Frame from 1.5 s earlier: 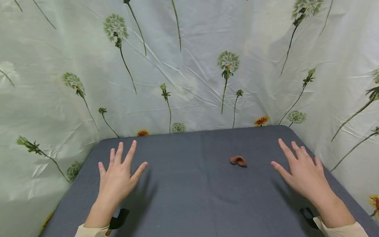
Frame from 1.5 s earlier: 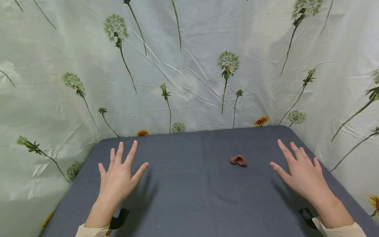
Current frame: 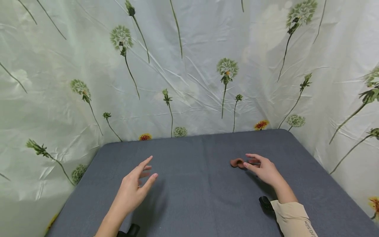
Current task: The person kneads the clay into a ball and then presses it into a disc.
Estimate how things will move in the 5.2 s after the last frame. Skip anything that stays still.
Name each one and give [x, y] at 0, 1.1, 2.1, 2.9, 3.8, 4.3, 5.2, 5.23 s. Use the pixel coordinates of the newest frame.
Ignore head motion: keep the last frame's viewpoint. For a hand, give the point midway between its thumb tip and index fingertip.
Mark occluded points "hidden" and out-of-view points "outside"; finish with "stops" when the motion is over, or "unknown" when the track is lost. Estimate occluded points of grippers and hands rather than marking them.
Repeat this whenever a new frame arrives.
brown clay lump: [239, 163] [237, 162] [206, 158] [186, 167] [192, 166] [188, 168] hidden hidden
left hand: [153, 166] [158, 168] [177, 147] [179, 141] [180, 139] [173, 138] [183, 139] [184, 140]
right hand: [244, 160] [239, 161] [209, 156] [185, 169] [194, 140] [190, 141] [198, 141] [198, 141]

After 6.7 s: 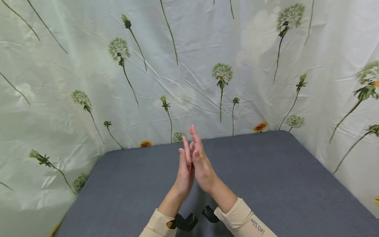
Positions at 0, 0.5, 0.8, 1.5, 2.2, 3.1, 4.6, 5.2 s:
left hand: [179, 141] [183, 148] [175, 143] [174, 134] [180, 147] [186, 159] [186, 153] [173, 148]
right hand: [192, 138] [197, 130] [193, 139] [188, 145] [192, 138] [196, 134] [192, 139] [189, 146]

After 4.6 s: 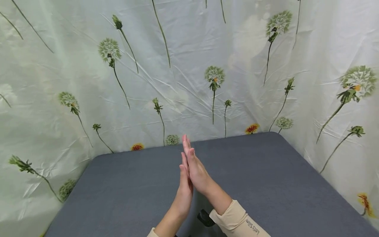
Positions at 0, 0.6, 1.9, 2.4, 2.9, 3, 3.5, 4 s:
left hand: [180, 156] [167, 150] [167, 148] [150, 140] [166, 143] [169, 144] [168, 152] [161, 151]
right hand: [186, 142] [182, 149] [182, 143] [173, 156] [174, 154] [176, 150] [180, 140] [179, 144]

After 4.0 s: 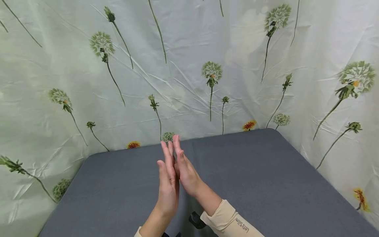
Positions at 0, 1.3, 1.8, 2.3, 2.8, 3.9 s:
left hand: [157, 150] [165, 143] [159, 151] [150, 144] [148, 135] [156, 150]
right hand: [176, 142] [176, 147] [175, 136] [171, 144] [169, 149] [172, 138]

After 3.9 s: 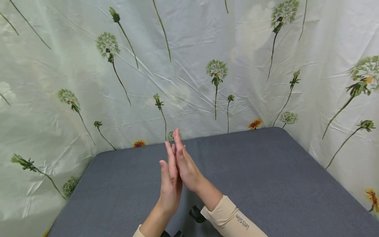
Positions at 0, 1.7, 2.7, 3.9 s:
left hand: [161, 149] [171, 141] [156, 143] [175, 151]
right hand: [176, 137] [178, 146] [176, 145] [170, 142]

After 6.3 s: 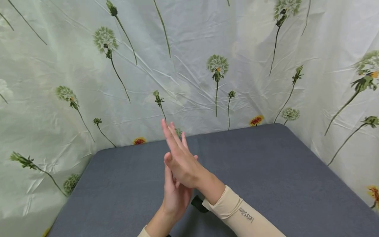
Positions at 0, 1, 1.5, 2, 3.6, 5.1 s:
left hand: [179, 156] [152, 139] [166, 141] [179, 154] [175, 152] [163, 139]
right hand: [163, 136] [167, 154] unknown

